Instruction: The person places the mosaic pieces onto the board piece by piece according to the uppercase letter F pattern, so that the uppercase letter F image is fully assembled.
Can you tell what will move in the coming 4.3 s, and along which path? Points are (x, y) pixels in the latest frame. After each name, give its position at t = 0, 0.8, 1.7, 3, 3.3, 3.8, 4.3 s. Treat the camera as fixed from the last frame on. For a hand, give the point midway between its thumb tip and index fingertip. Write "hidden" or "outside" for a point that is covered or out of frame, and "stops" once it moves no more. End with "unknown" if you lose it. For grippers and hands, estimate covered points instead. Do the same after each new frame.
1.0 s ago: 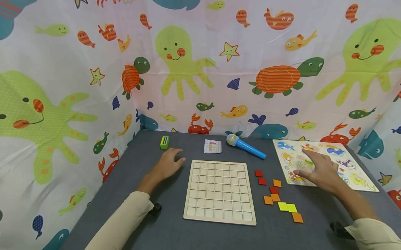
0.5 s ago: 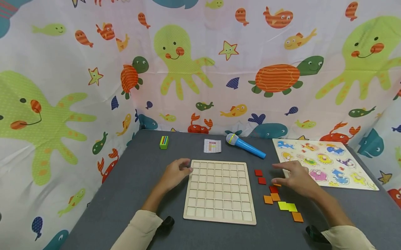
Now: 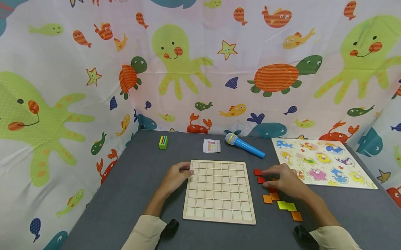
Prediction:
red square mosaic tile: (261, 180) (261, 181) (243, 175) (218, 172) (214, 172) (211, 171) (210, 171)
right hand: (261, 177) (261, 180) (243, 174) (219, 172) (216, 172) (212, 171) (211, 170)

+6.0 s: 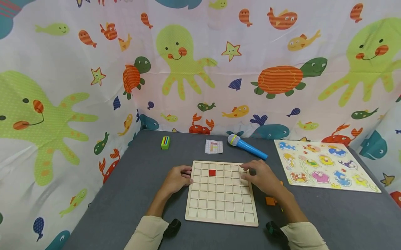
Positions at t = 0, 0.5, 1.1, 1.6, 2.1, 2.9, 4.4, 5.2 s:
red square mosaic tile: (260, 174) (260, 174) (260, 174) (260, 176) (260, 176) (252, 173) (229, 173) (223, 173)
right hand: (242, 170) (252, 172) (259, 173) (259, 173) (260, 176) (251, 173) (230, 172) (225, 171)

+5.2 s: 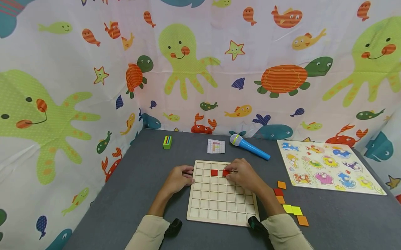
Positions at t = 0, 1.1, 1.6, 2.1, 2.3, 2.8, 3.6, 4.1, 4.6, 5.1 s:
right hand: (227, 172) (225, 171) (225, 172) (236, 171) (243, 173) (262, 179) (276, 185) (276, 188) (278, 190) (279, 192)

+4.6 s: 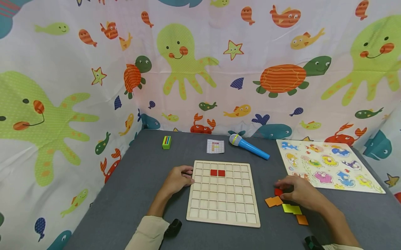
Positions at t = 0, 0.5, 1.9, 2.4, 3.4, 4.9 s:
red square mosaic tile: (278, 192) (280, 192) (261, 183) (250, 179) (235, 174) (229, 173)
right hand: (277, 190) (279, 192) (259, 182) (249, 179) (236, 174) (229, 172)

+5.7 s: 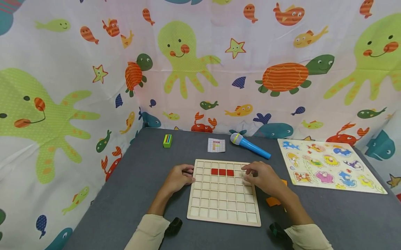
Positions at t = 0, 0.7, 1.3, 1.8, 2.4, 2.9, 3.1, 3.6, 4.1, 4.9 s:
orange square mosaic tile: (284, 183) (284, 183) (283, 182) (283, 183) (282, 185) (282, 185) (282, 185) (276, 183) (265, 182) (246, 179)
right hand: (243, 172) (267, 178) (278, 180) (280, 182) (281, 184) (281, 185) (281, 185) (275, 183) (264, 181) (245, 178)

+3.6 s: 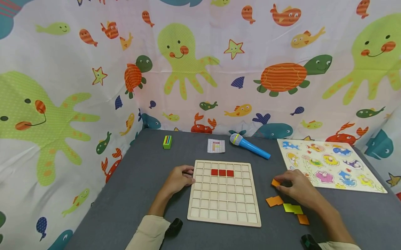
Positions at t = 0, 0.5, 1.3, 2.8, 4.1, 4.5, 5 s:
orange square mosaic tile: (276, 183) (265, 182) (246, 179) (218, 178) (214, 179) stops
right hand: (275, 183) (264, 181) (245, 178) (219, 177) (215, 177) (217, 177) (229, 177)

